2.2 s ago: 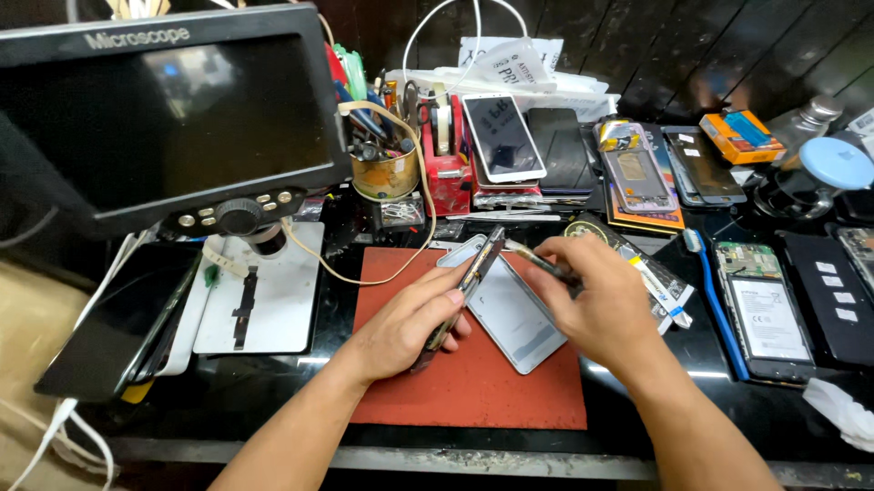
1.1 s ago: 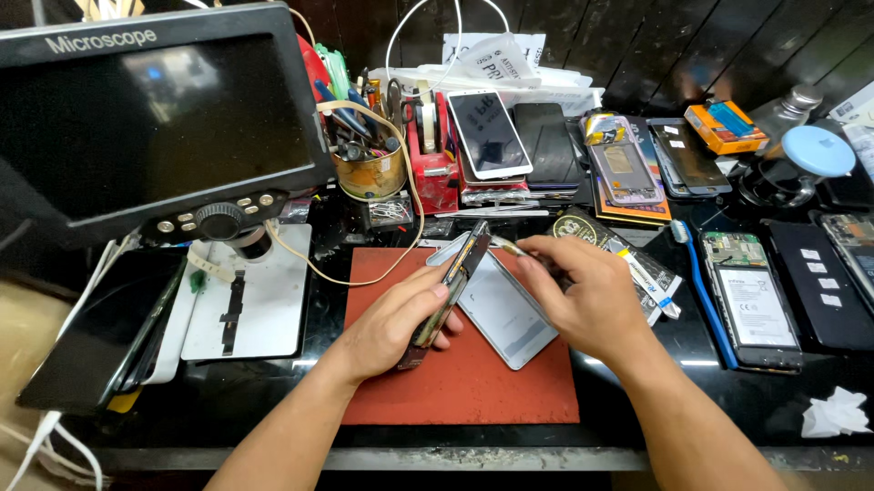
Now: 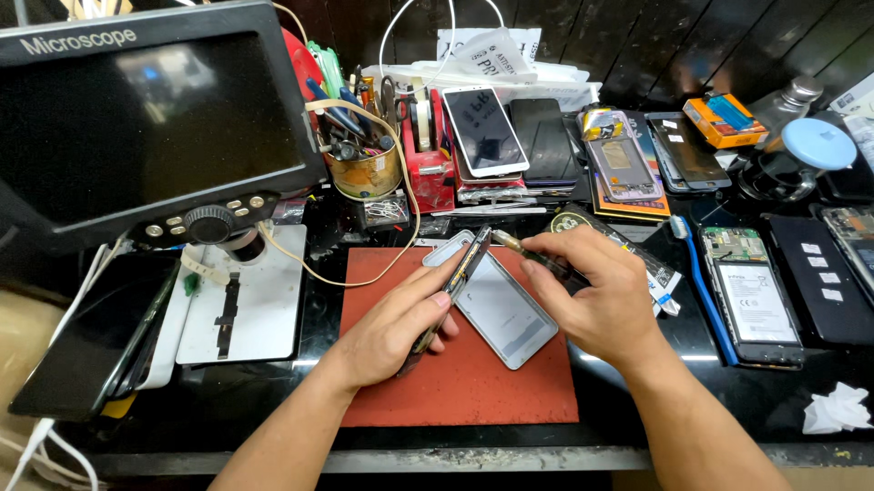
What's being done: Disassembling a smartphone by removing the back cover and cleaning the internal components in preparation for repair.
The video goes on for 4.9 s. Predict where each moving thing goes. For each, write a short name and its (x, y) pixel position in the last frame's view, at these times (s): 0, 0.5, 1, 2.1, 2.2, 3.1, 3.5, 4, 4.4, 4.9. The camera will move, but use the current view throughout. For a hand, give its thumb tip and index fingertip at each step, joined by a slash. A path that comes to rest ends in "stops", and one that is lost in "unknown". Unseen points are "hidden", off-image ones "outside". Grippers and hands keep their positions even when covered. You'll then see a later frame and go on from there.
opened smartphone with exposed battery: (448, 297) (451, 298) (452, 296) (446, 299) (448, 299) (450, 308) (445, 302) (420, 279) (428, 284) (435, 293)
left hand: (445, 298)/(464, 255) (450, 302)/(468, 258) (451, 302)/(467, 259) (444, 296)/(464, 253) (446, 293)/(465, 251) (434, 302)/(476, 267) (429, 298)/(471, 265) (392, 277)/(439, 238) (403, 290)/(449, 239) (419, 299)/(455, 249)
right hand: (526, 257)/(524, 242) (528, 263)/(525, 238) (534, 254)/(527, 250) (544, 249)/(526, 237) (521, 260)/(520, 235) (537, 246)/(523, 240) (547, 243)/(546, 225) (529, 258)/(519, 248) (539, 245)/(530, 236) (533, 255)/(529, 240)

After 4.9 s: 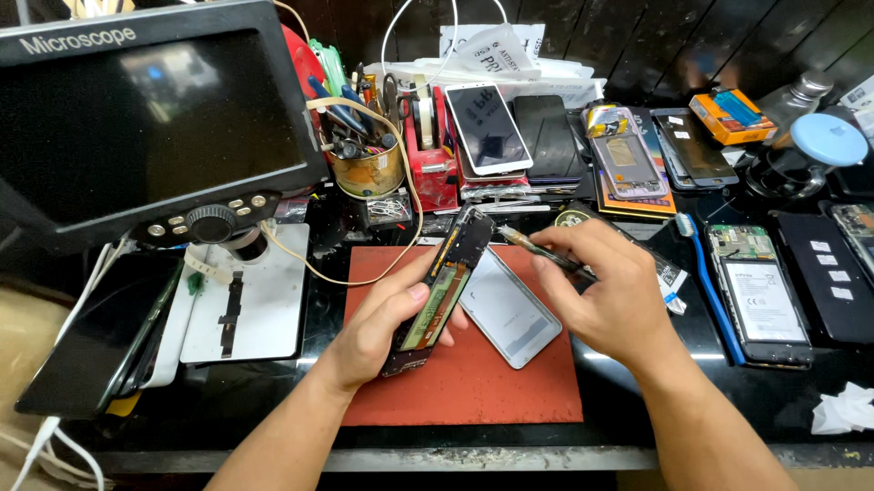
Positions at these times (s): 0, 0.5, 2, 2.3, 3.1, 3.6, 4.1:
opened smartphone with exposed battery: (438, 292) (443, 298) (438, 293) (434, 292) (421, 283) (398, 253) (400, 254)
slim metal-tipped cleaning tool: (545, 254) (537, 254) (532, 258) (531, 255) (534, 242) (522, 269) hidden
left hand: (422, 298)/(458, 248) (430, 299)/(463, 255) (428, 294)/(455, 250) (422, 285)/(452, 244) (399, 274)/(448, 232) (370, 253)/(406, 222) (374, 246)/(407, 218)
right hand: (537, 253)/(533, 238) (542, 255)/(525, 245) (520, 263)/(518, 238) (528, 256)/(517, 241) (532, 247)/(526, 220) (505, 266)/(493, 252) (506, 308)/(512, 309)

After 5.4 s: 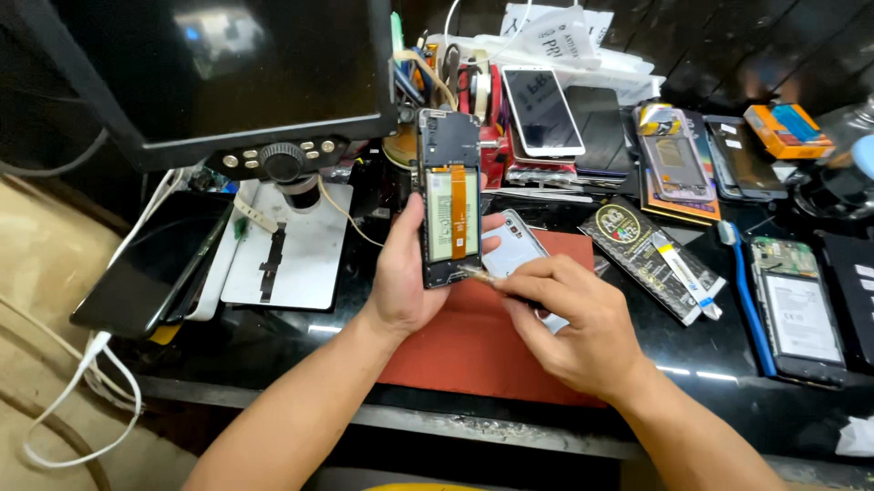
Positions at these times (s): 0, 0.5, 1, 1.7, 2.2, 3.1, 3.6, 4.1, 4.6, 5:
opened smartphone with exposed battery: (451, 200) (464, 207) (474, 204) (472, 207) (473, 207) (463, 205) (471, 209) (466, 201) stops
slim metal-tipped cleaning tool: (507, 289) (505, 292) (498, 291) (497, 290) (501, 293) (496, 301) stops
left hand: (415, 196)/(460, 176) (436, 221)/(471, 195) (454, 223)/(470, 178) (448, 219)/(466, 179) (446, 213)/(479, 190) (430, 204)/(483, 187) (447, 215)/(469, 181) (442, 207)/(467, 173) (443, 209)/(471, 179) (440, 206)/(471, 182)
right hand: (507, 295)/(496, 289) (506, 289)/(493, 284) (494, 299)/(488, 272) (517, 288)/(500, 268) (503, 302)/(496, 279) (502, 306)/(497, 296) (493, 312)/(485, 298) (485, 313)/(488, 277) (496, 305)/(490, 278) (489, 318)/(490, 284)

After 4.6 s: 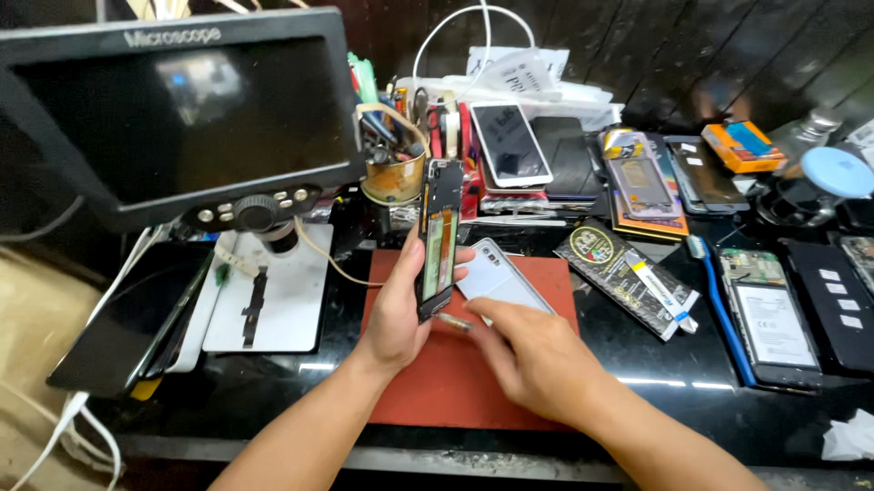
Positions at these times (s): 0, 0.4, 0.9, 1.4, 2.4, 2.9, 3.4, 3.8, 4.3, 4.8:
opened smartphone with exposed battery: (438, 240) (435, 240) (424, 236) (422, 236) (442, 240) (437, 238) (433, 238) (425, 236) (411, 233) (432, 240)
slim metal-tipped cleaning tool: (475, 330) (476, 330) (484, 325) (470, 327) (476, 326) (479, 325) (477, 325) (477, 323) (493, 317) (496, 320)
left hand: (416, 245)/(443, 213) (413, 242)/(442, 216) (395, 236)/(442, 218) (385, 233)/(447, 223) (416, 249)/(448, 220) (413, 247)/(439, 213) (408, 245)/(437, 214) (400, 240)/(433, 215) (374, 231)/(434, 214) (404, 251)/(433, 215)
right hand: (474, 335)/(467, 308) (468, 348)/(466, 314) (479, 335)/(470, 318) (468, 337)/(457, 322) (481, 334)/(485, 335) (465, 346)/(474, 293) (478, 338)/(467, 307) (477, 332)/(467, 313) (496, 322)/(490, 312) (491, 325)/(479, 312)

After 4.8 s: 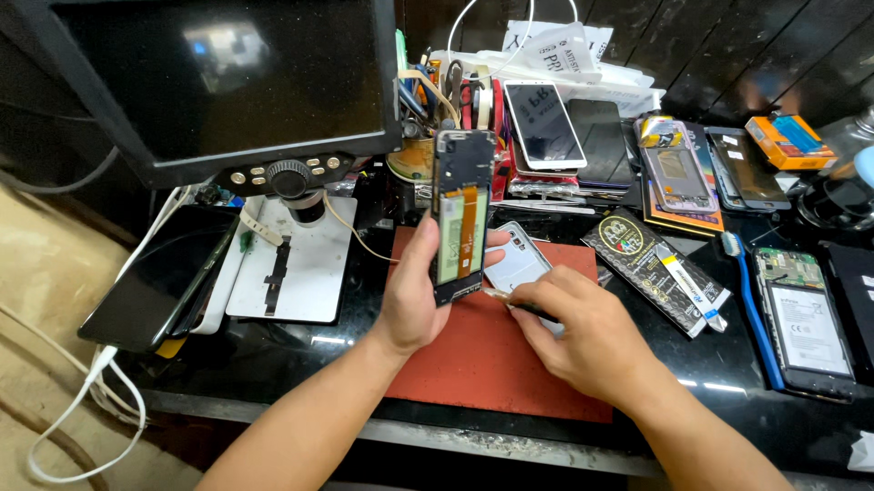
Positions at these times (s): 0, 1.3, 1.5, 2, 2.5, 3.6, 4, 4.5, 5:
left hand: (433, 227)/(463, 193) (436, 233)/(462, 195) (443, 235)/(466, 194) (432, 230)/(457, 188) (427, 227)/(452, 188) (416, 217)/(461, 190) (441, 238)/(476, 198) stops
right hand: (516, 309)/(505, 295) (504, 315)/(507, 280) (508, 309)/(499, 296) (512, 305)/(513, 282) (504, 315)/(505, 279) (528, 301)/(519, 286) (524, 303)/(515, 284) (509, 310)/(522, 277) (516, 305)/(507, 282)

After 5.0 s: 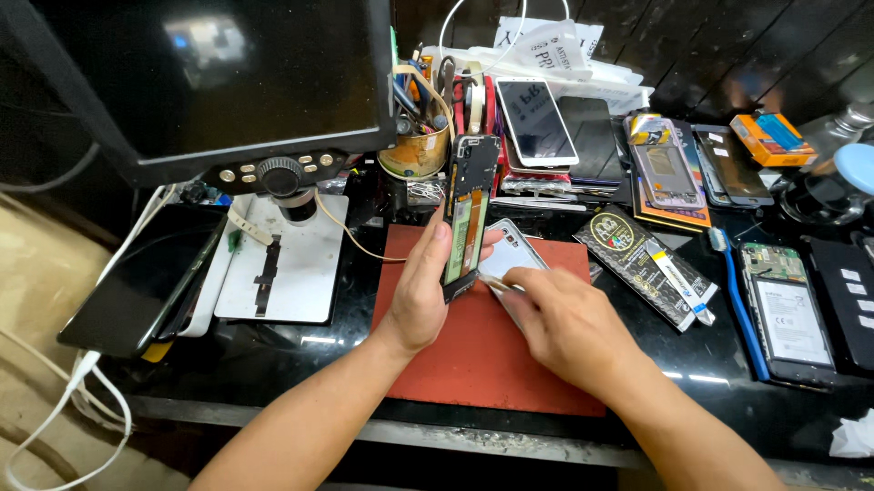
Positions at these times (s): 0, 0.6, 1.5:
slim metal-tipped cleaning tool: (512, 292) (514, 294) (543, 281)
left hand: (443, 236)/(460, 195) (440, 232)/(458, 192) (415, 207)/(476, 189)
right hand: (510, 301)/(500, 279) (502, 306)/(502, 270) (545, 289)/(551, 285)

